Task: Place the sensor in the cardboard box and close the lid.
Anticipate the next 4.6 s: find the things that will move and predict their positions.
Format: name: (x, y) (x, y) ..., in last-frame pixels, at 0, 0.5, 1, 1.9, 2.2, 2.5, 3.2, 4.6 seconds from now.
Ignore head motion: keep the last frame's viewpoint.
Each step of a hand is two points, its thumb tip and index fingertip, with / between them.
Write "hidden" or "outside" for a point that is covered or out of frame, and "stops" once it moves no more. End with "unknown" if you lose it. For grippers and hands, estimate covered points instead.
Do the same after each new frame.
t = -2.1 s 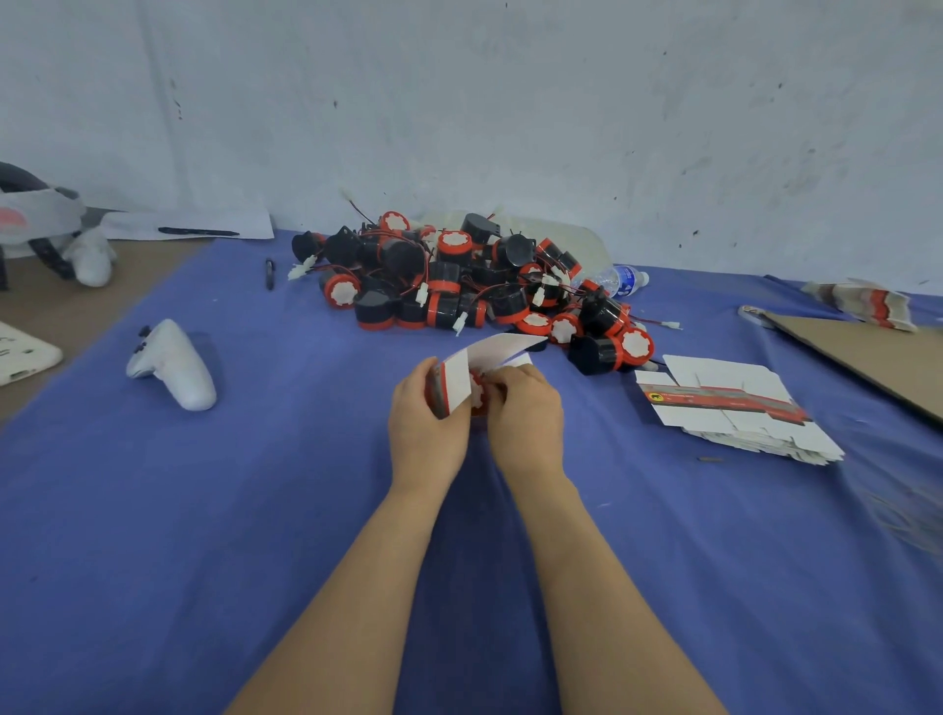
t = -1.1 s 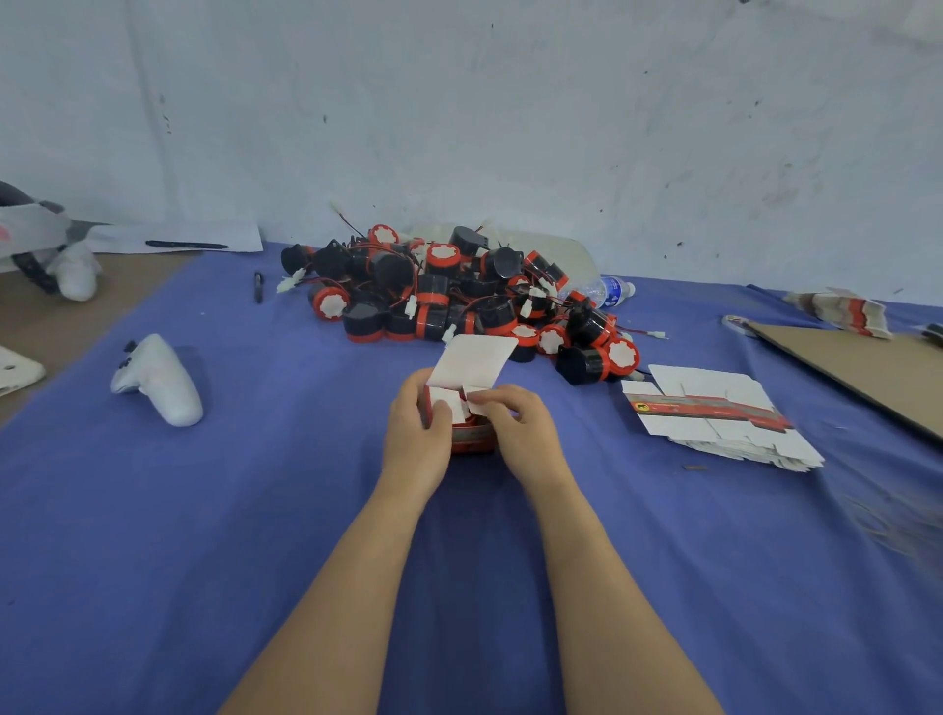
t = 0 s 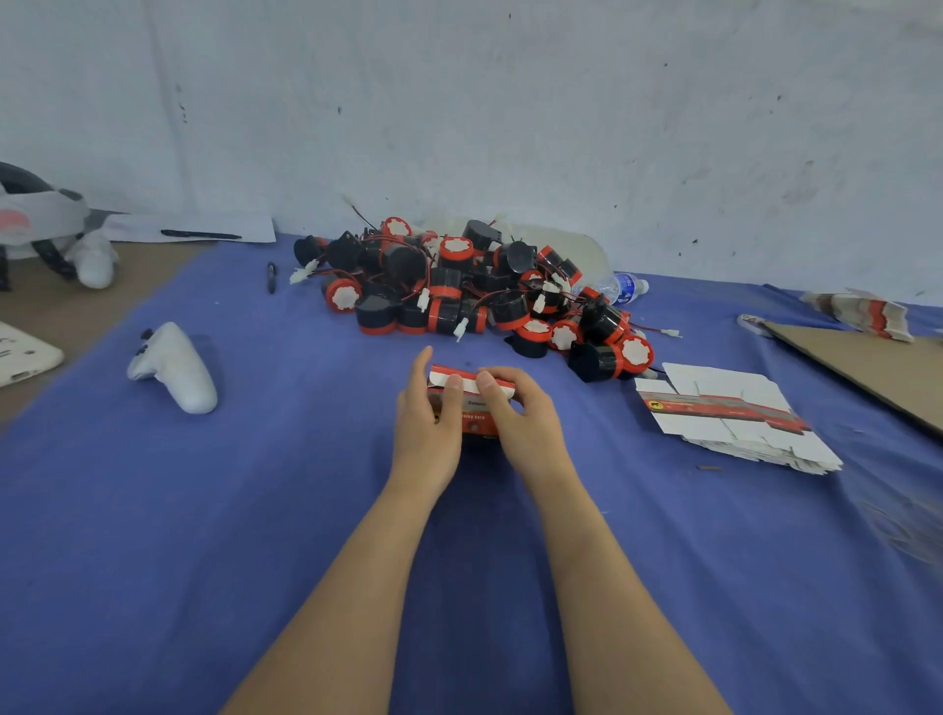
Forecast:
red and white cardboard box: (470, 404) (467, 413) (469, 415) (472, 405) (456, 416) (454, 420) (454, 421) (440, 423)
left hand: (450, 373)/(427, 337) (446, 367)/(449, 368) (452, 383)/(462, 382) (468, 365)/(473, 347) (446, 347)/(402, 338) (431, 345)/(423, 364) (421, 341)/(453, 366) (408, 354)/(447, 381)
right hand: (481, 372)/(474, 370) (471, 383)/(459, 374) (473, 377)/(461, 390) (482, 373)/(465, 362) (468, 373)/(454, 337) (459, 372)/(447, 358) (462, 369)/(451, 341) (449, 370)/(442, 354)

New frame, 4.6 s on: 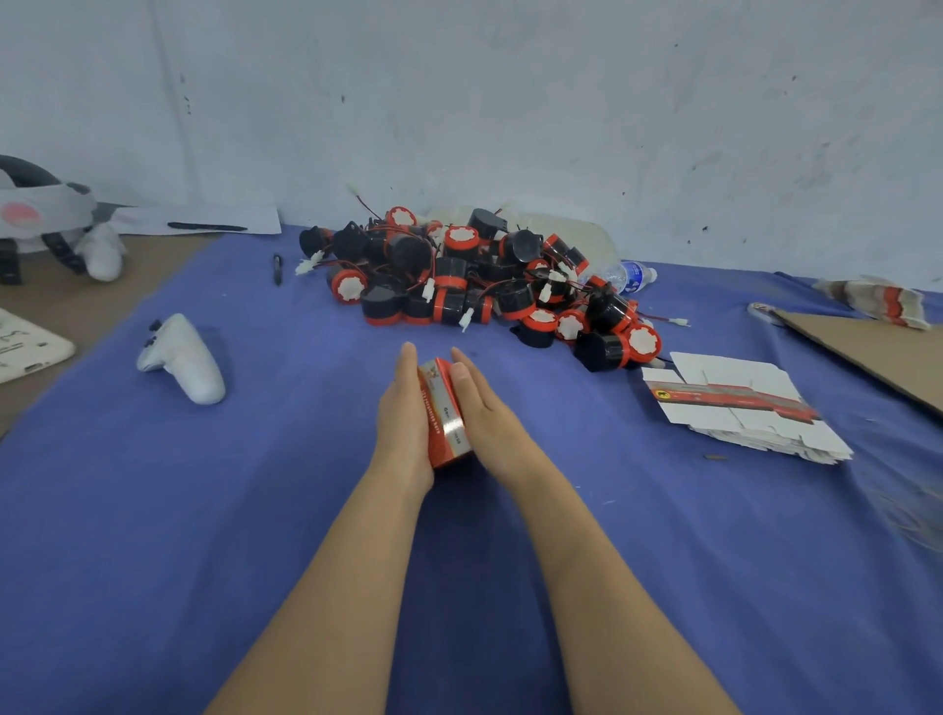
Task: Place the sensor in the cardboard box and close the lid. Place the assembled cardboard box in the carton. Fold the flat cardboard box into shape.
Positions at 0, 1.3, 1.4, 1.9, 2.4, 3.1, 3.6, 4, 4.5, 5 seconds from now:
red and white cardboard box: (732, 398) (732, 398) (732, 398) (710, 390) (569, 310) (449, 348) (463, 355) (497, 377) (497, 387) (497, 386)
left hand: (413, 344)/(452, 371) outside outside (658, 380)/(634, 369) (556, 325)/(564, 304) (448, 370)/(447, 333) (459, 386)/(425, 323) (460, 394)/(449, 306) (464, 358)/(473, 336) (496, 362)/(462, 342)
right hand: (454, 360)/(447, 344) outside outside (761, 418)/(763, 407) (601, 347)/(589, 364) (450, 393)/(486, 352) (484, 382)/(481, 370) (537, 376)/(535, 337) (526, 369)/(520, 339) (518, 366)/(501, 353)

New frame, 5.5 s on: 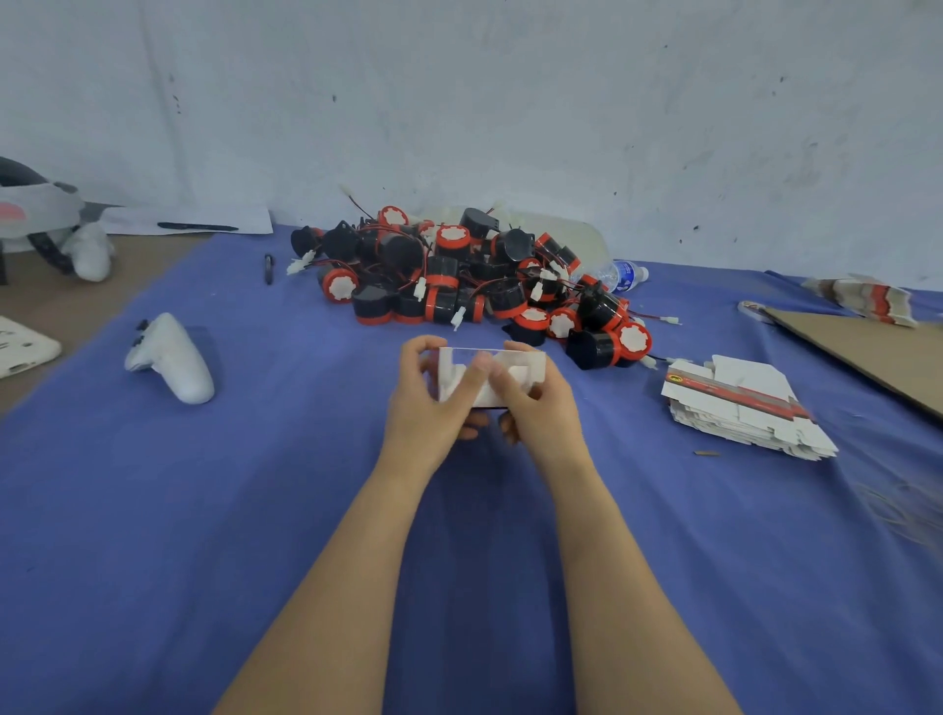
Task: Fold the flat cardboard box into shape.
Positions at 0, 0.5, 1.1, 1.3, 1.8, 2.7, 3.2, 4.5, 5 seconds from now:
red and white cardboard box: (491, 377) (462, 368) (489, 373) (491, 378) (474, 376) (484, 376) (469, 348) (527, 349) (536, 328)
left hand: (486, 351)/(453, 340) (419, 363)/(428, 328) (464, 346)/(465, 320) (472, 354)/(472, 332) (441, 369)/(457, 335) (444, 352)/(452, 318) (465, 353)/(445, 317) (500, 326)/(518, 312) (515, 335)/(524, 300)
right hand: (490, 366)/(499, 346) (505, 337)/(484, 318) (514, 360)/(497, 343) (511, 368)/(500, 352) (480, 368)/(487, 344) (492, 364)/(504, 333) (500, 362)/(517, 329) (530, 362)/(539, 353) (555, 318)/(564, 327)

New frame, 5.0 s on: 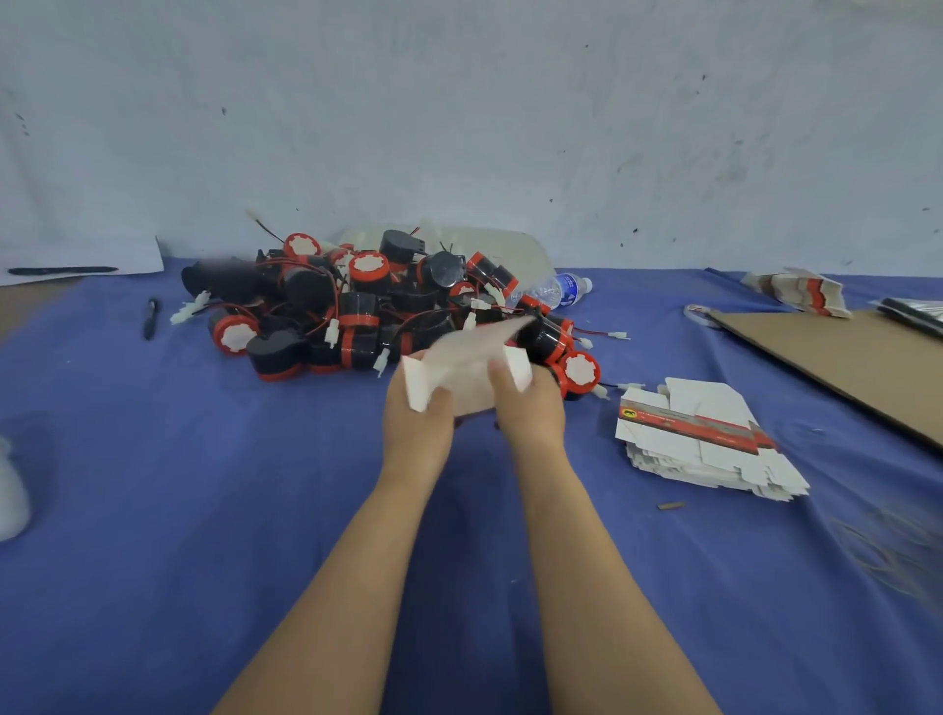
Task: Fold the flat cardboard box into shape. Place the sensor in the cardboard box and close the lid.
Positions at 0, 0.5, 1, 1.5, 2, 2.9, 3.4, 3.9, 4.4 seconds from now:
red and white cardboard box: (467, 376) (427, 359) (389, 376) (367, 443) (398, 484) (425, 493) stops
round black and red sensor: (531, 387) (529, 382) (600, 281) (388, 452) (393, 488) stops
left hand: (441, 389)/(445, 349) (408, 378)/(398, 370) (382, 397)/(359, 397) (334, 465)/(358, 502) (352, 471)/(354, 519) (405, 478)/(382, 483) (413, 479)/(370, 465) (409, 481)/(377, 476) (403, 480)/(370, 478)
right hand: (489, 361)/(501, 366) (512, 387)/(560, 377) (590, 246)/(624, 259) (361, 472)/(384, 402) (428, 448)/(431, 478) (533, 387)/(587, 378) (534, 360)/(540, 371) (519, 373)/(527, 376) (524, 393)/(531, 409)

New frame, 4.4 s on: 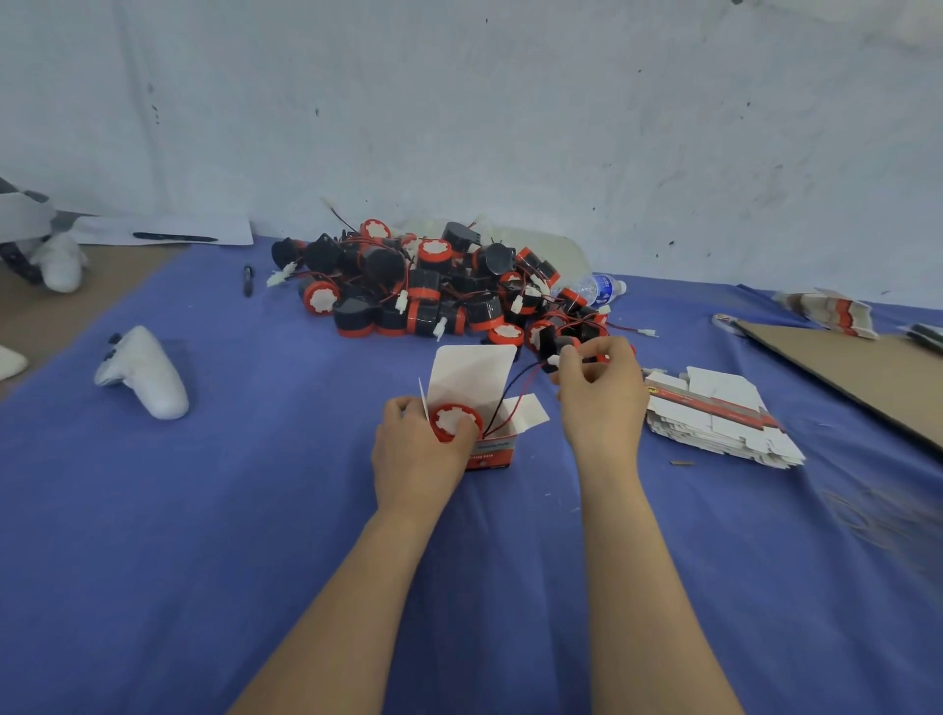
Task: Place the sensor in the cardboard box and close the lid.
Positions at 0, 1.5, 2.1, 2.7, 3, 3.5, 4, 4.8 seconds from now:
red and white cardboard box: (477, 422) (462, 412) (449, 405) (445, 402) (446, 403) (444, 400) (445, 398) (447, 393)
round black and red sensor: (455, 423) (446, 421) (429, 412) (420, 410) (421, 409) (420, 410) (424, 410) (436, 412)
left hand: (464, 409)/(435, 410) (531, 426)/(529, 413) (492, 417)/(501, 420) (490, 414)/(491, 403) (492, 416)/(494, 405) (480, 423)/(483, 399) (485, 418)/(488, 412) (471, 399)/(476, 400)
right hand: (569, 345)/(574, 355) (573, 382)/(571, 384) (537, 401)/(502, 402) (507, 396)/(497, 380) (512, 374)/(531, 373) (478, 385)/(474, 390) (482, 409)/(494, 413) (475, 393)/(492, 372)

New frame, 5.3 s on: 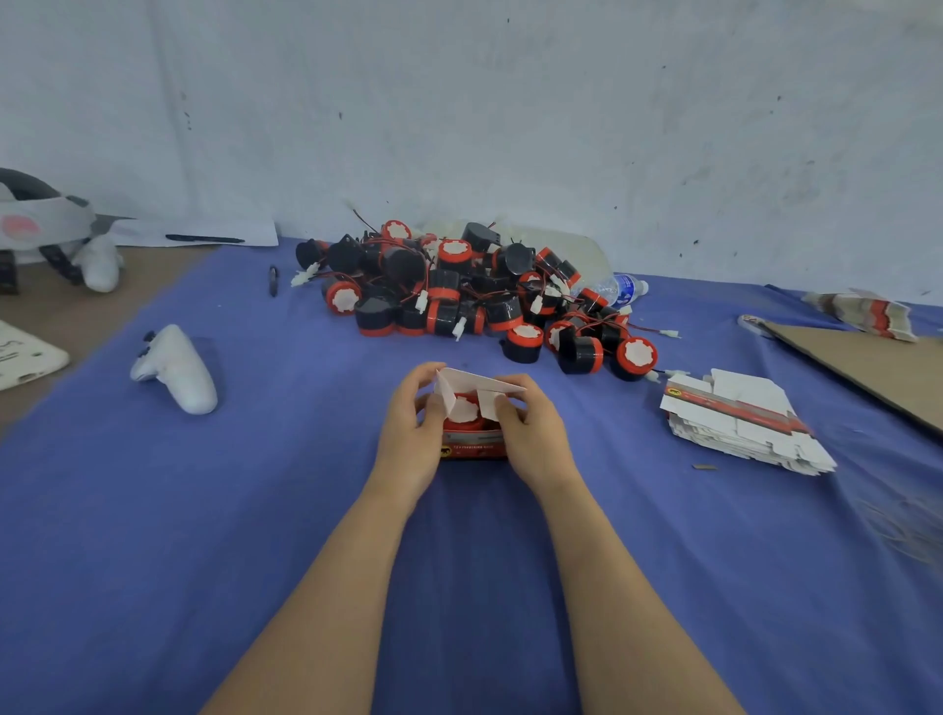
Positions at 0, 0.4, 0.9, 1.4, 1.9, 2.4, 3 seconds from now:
red and white cardboard box: (473, 422) (484, 422) (478, 426) (497, 427) (494, 426) (492, 425) (498, 400)
left hand: (443, 383)/(455, 366) (456, 381)/(466, 372) (448, 384)/(444, 365) (490, 423)/(492, 383) (484, 411)/(487, 382) (468, 402)/(462, 378) (480, 401)/(452, 350)
right hand: (498, 394)/(485, 386) (497, 396)/(524, 356) (491, 408)/(500, 357) (505, 431)/(502, 403) (502, 413)/(507, 387) (522, 407)/(509, 391) (520, 402)/(523, 371)

